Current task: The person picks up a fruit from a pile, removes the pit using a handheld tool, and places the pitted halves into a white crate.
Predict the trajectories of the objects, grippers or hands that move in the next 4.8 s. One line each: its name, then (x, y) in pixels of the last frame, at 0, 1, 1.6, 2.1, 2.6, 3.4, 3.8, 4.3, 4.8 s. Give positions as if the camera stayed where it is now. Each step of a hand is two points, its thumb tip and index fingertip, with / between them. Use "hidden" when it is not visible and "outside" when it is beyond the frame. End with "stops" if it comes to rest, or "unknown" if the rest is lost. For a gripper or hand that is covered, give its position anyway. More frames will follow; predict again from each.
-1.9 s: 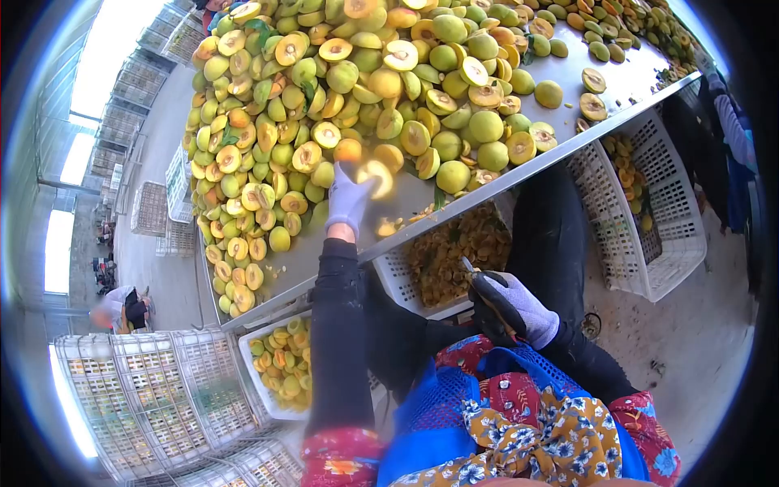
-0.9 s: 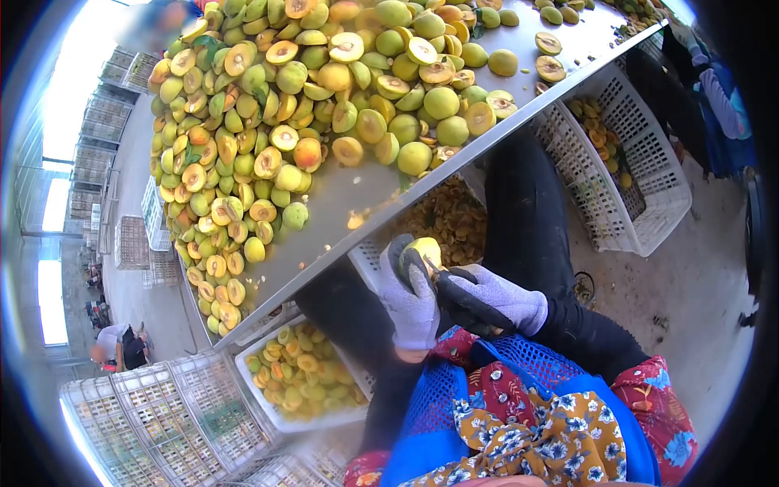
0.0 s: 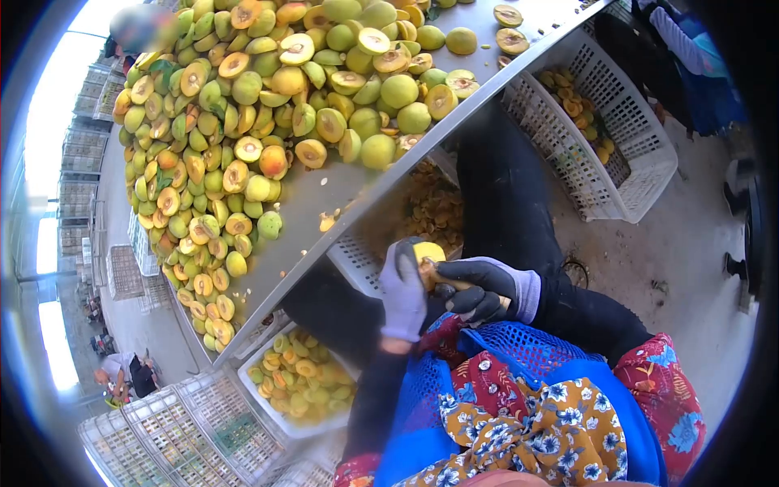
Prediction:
wooden-handled pitting tool: (460, 285) (450, 287) (431, 273) (430, 255) (406, 253) (413, 285) (420, 284) (429, 280) (435, 291)
yellow fruit half: (427, 256) (433, 256) (328, 309) hidden hidden hidden hidden hidden hidden
yellow-orange fruit half: (310, 153) (310, 153) (310, 153) (313, 152) (355, 227) (396, 269) (402, 269) (407, 268) (417, 275)
left hand: (406, 250)/(414, 242) (430, 256)/(428, 245) (351, 305)/(314, 294) (307, 167)/(289, 140) (327, 220)/(343, 205) (371, 267)/(385, 254) (373, 260)/(393, 252) (391, 261)/(403, 252) (405, 267)/(409, 258)
right hand: (441, 263)/(448, 290) (443, 267)/(441, 291) (424, 252)/(409, 273) (426, 237)/(409, 258) (413, 271)/(403, 258) (406, 298)/(415, 293) (418, 299)/(431, 284) (422, 295)/(432, 284) (434, 303)/(448, 291)

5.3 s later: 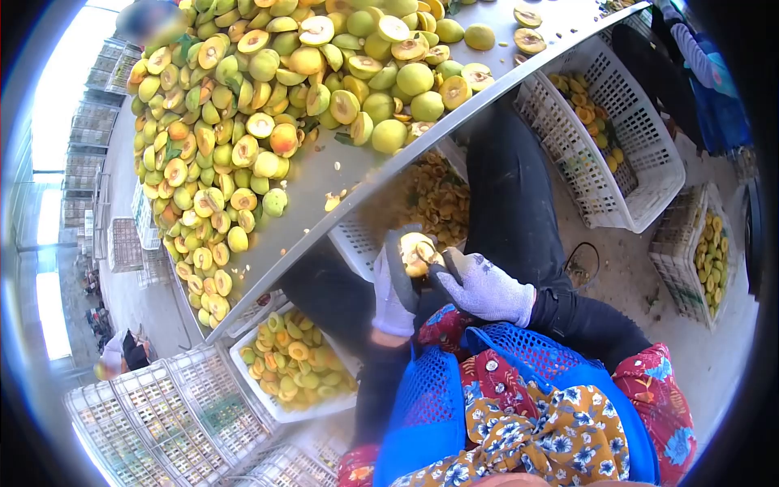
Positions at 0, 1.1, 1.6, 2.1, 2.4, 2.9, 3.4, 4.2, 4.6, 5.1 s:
wooden-handled pitting tool: (438, 264) (438, 267) (450, 282) (424, 274) (422, 242) (424, 231) (400, 201) (410, 219) (414, 220) (385, 217)
yellow-orange fruit half: (416, 253) (413, 250) (422, 255) (394, 238) (309, 292) hidden hidden hidden hidden hidden
yellow-green fruit half: (267, 164) (267, 164) (267, 164) (267, 164) (267, 164) (262, 163) (330, 185) (383, 201) hidden hidden
pale green fruit half: (274, 201) (274, 201) (274, 201) (274, 201) (274, 201) (274, 201) (274, 201) (274, 201) (274, 201) (245, 220)
left hand: (398, 238)/(417, 233) (394, 247)/(405, 226) (393, 244)/(418, 236) (356, 226)/(390, 219) (302, 281)/(300, 277) (278, 175)/(265, 151) (289, 184)/(325, 167) (357, 191)/(382, 185) (266, 302)/(252, 309) (290, 211)/(280, 212)
right hand: (435, 273)/(448, 272) (432, 264)/(429, 291) (438, 260)/(438, 284) (416, 257)/(417, 292) (416, 220)/(400, 249) (415, 206)/(395, 229) (402, 217)/(405, 211) (399, 198)/(407, 222) (398, 197)/(408, 230) (381, 217)/(396, 239)

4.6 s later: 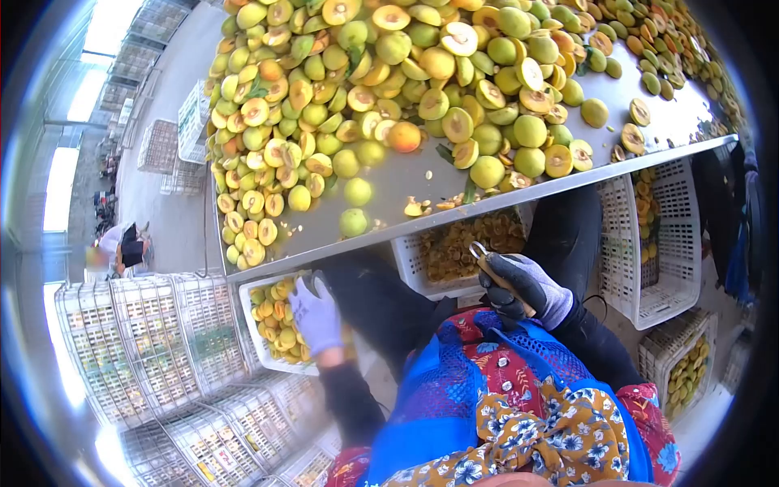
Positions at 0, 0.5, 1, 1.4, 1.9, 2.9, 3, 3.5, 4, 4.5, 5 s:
wooden-handled pitting tool: (497, 275) (473, 261) (460, 273) (477, 281) (497, 290) (492, 265) (495, 260) (492, 271) (461, 260) (472, 261) (467, 275)
pale green fruit half: (353, 222) (337, 216) (427, 265) (461, 269) (483, 267) (458, 246) (385, 268) hidden hidden hidden hidden
green fruit half: (357, 191) (357, 191) (357, 191) (357, 191) (357, 191) (357, 191) (357, 191) (371, 175) (444, 243) (455, 245) (460, 255)
left hand: (321, 278)/(301, 276) (378, 207)/(362, 198) (414, 233)/(448, 238) (445, 245)/(455, 250) (465, 237)/(483, 252) (445, 243)/(442, 235) (373, 266)/(364, 255) (384, 176)/(361, 164) (427, 222)/(445, 214) (436, 235)/(454, 223) (448, 228)/(471, 237)
right hand: (493, 252)/(487, 279) (471, 262)/(473, 281) (457, 286)/(474, 271) (475, 303)/(472, 292) (490, 271)/(493, 295) (498, 250)/(488, 280) (499, 240)/(482, 262) (491, 251)/(479, 273) (466, 288)/(461, 263) (467, 265)/(462, 287) (464, 285)/(479, 276)

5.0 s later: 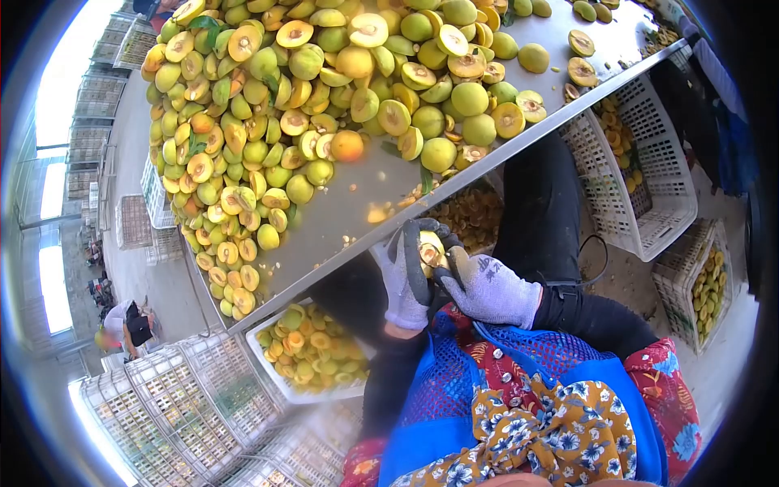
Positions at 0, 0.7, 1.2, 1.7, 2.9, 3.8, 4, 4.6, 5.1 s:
wooden-handled pitting tool: (443, 269) (463, 284) (470, 261) (471, 260) (438, 263) (445, 271) (455, 283) (456, 264) (443, 245)
green fruit half: (430, 251) (439, 260) (345, 296) hidden hidden hidden hidden hidden hidden
orange-red fruit half: (347, 146) (347, 146) (347, 146) (346, 135) (414, 251) (431, 250) (431, 246) hidden hidden
yellow-green fruit half: (319, 172) (319, 172) (319, 172) (319, 172) (319, 172) (319, 172) (319, 172) (319, 172) (359, 199)
left hand: (407, 228)/(435, 229) (438, 253)/(450, 241) (334, 285)/(333, 274) (364, 156)/(347, 129) (380, 244)/(411, 227) (415, 251)/(426, 236) (404, 245)/(425, 231) (284, 286)/(263, 286) (334, 192)/(361, 188)
right hand: (442, 280)/(457, 266) (452, 264)/(464, 293) (460, 242)/(457, 272) (463, 234)/(449, 264) (437, 278)/(451, 264) (438, 282)/(445, 282) (445, 262)/(446, 295) (451, 240)/(451, 271) (443, 260)/(448, 265)

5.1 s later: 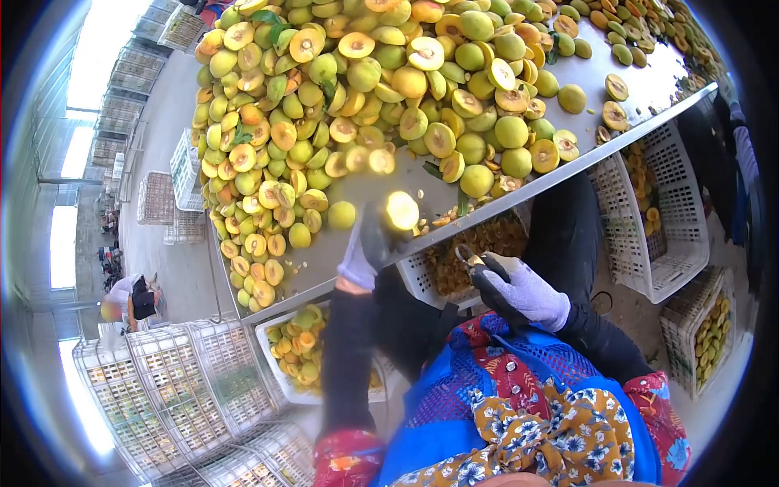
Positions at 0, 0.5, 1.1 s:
wooden-handled pitting tool: (476, 264) (464, 279) (487, 300)
yellow-green fruit half: (400, 212) (449, 268) (473, 270)
left hand: (379, 202)/(404, 202) (442, 256)/(447, 246) (450, 247)/(476, 256)
right hand: (475, 277)/(478, 284) (466, 303)/(470, 291) (482, 281)/(487, 304)

